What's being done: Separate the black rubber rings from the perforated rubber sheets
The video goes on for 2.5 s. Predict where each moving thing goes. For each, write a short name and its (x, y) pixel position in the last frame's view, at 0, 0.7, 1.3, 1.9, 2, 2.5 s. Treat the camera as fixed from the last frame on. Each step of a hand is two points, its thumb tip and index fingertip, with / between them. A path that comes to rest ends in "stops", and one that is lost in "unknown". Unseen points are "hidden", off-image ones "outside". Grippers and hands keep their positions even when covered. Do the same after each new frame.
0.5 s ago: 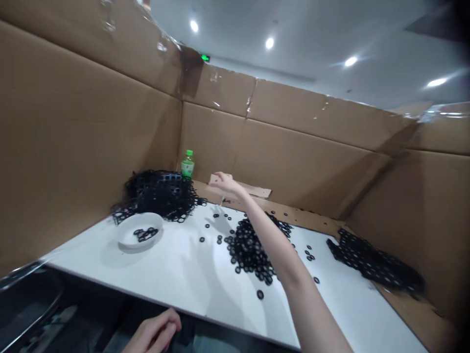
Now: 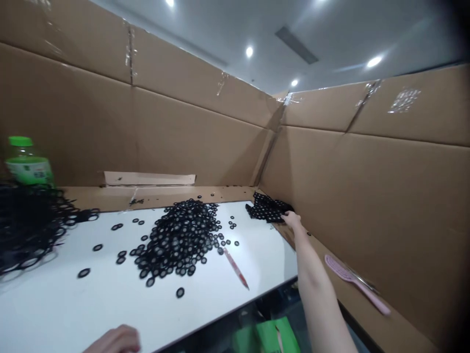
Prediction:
black perforated rubber sheet: hidden (282, 205) (307, 179) (277, 199) (244, 261) (163, 328)
right hand: (280, 212)/(283, 209) (294, 186)/(295, 185) (320, 152)/(321, 151) (279, 177)/(279, 183) (250, 231)/(249, 237) (219, 262)/(221, 261)

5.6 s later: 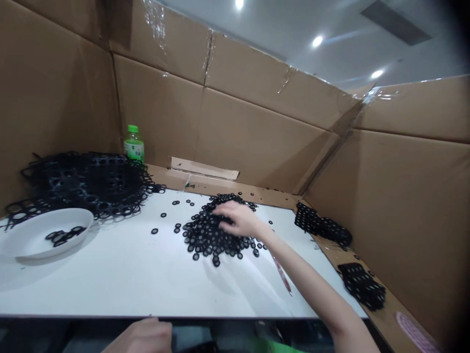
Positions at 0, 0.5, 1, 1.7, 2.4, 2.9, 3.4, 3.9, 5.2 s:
black perforated rubber sheet: hidden hidden (286, 322) (208, 294) (209, 292) (208, 293) (210, 291) stops
pink pen-shaped tool: (282, 274) (282, 274) (286, 269) (295, 258) (192, 271) (181, 277) (192, 278) (189, 287) (188, 293)
right hand: (225, 221)/(216, 211) (262, 238)/(261, 240) unknown

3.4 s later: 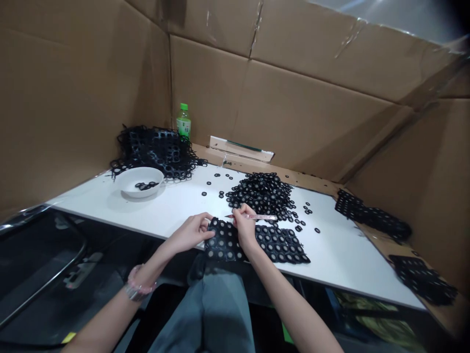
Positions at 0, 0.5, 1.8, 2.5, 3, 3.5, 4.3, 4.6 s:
pink pen-shaped tool: (255, 217) (251, 222) (250, 224) (252, 223) (247, 226) (243, 230) (258, 214) (256, 214)
left hand: (216, 232)/(215, 225) (215, 228)/(212, 218) (211, 237)/(204, 226) (216, 242)/(208, 232) (209, 237)/(204, 226) (209, 236)/(200, 226) (223, 222)/(221, 217) (225, 219)/(219, 222)
right hand: (233, 209)/(240, 216) (226, 222)/(233, 227) (225, 228)/(232, 233) (226, 228)/(232, 232) (222, 228)/(229, 232) (219, 231)/(226, 237) (235, 206)/(241, 214) (234, 211)/(240, 216)

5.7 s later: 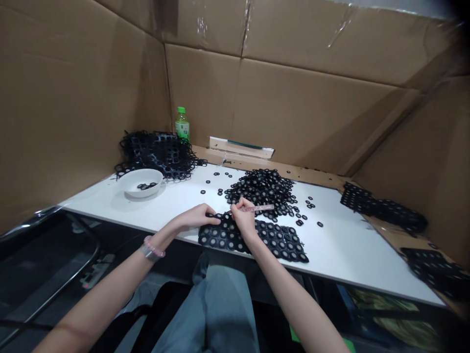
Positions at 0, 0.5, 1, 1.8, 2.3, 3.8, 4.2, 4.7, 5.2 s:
pink pen-shaped tool: (255, 208) (248, 211) (243, 213) (250, 213) (248, 217) (246, 220) (239, 226) (261, 205) (254, 207)
left hand: (222, 222)/(208, 223) (219, 222)/(211, 227) (221, 221)/(219, 225) (216, 231)/(217, 214) (215, 230)/(216, 213) (212, 234)/(211, 212) (215, 233)/(206, 218) (221, 215)/(220, 211) (227, 215)/(224, 219)
right hand: (233, 207)/(239, 212) (227, 216)/(232, 219) (225, 218)/(231, 222) (228, 218)/(234, 222) (226, 223)/(232, 227) (224, 226)/(230, 230) (220, 230)/(225, 234) (239, 202)/(246, 208) (235, 211)/(241, 214)

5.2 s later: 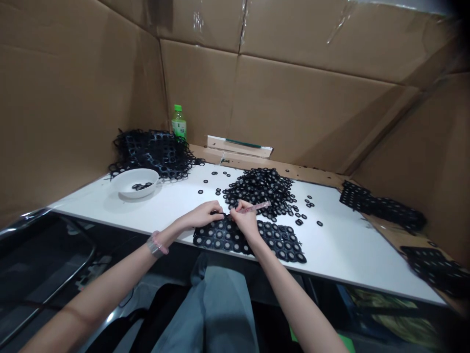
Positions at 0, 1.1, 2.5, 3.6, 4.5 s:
pink pen-shaped tool: (253, 207) (252, 213) (253, 218) (258, 220) (252, 224)
left hand: (225, 215)/(222, 219) (224, 225)/(212, 226) (222, 234)/(222, 222) (214, 253)/(219, 244) (216, 243)/(216, 244)
right hand: (234, 211)/(239, 214) (232, 218)/(238, 222) (231, 225)/(237, 229) (232, 224)/(239, 228) (230, 231)/(237, 235)

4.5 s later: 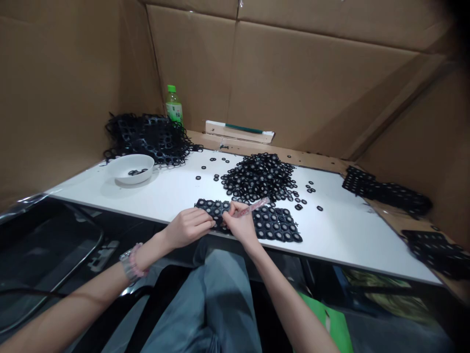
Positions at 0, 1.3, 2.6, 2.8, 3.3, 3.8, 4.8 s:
pink pen-shaped tool: (249, 208) (258, 195) (258, 198) (254, 201) (266, 201) (266, 203) (270, 204)
left hand: (212, 227)/(213, 227) (229, 202)/(226, 207) (227, 213)/(226, 205) (227, 212)/(226, 205) (226, 216)/(227, 203) (221, 225)/(226, 222) (226, 220)/(226, 220)
right hand: (227, 215)/(234, 218) (236, 197)/(242, 202) (235, 204)/(241, 208) (234, 206)/(240, 211) (241, 200)/(249, 205) (240, 204)/(250, 209) (245, 201)/(254, 207)

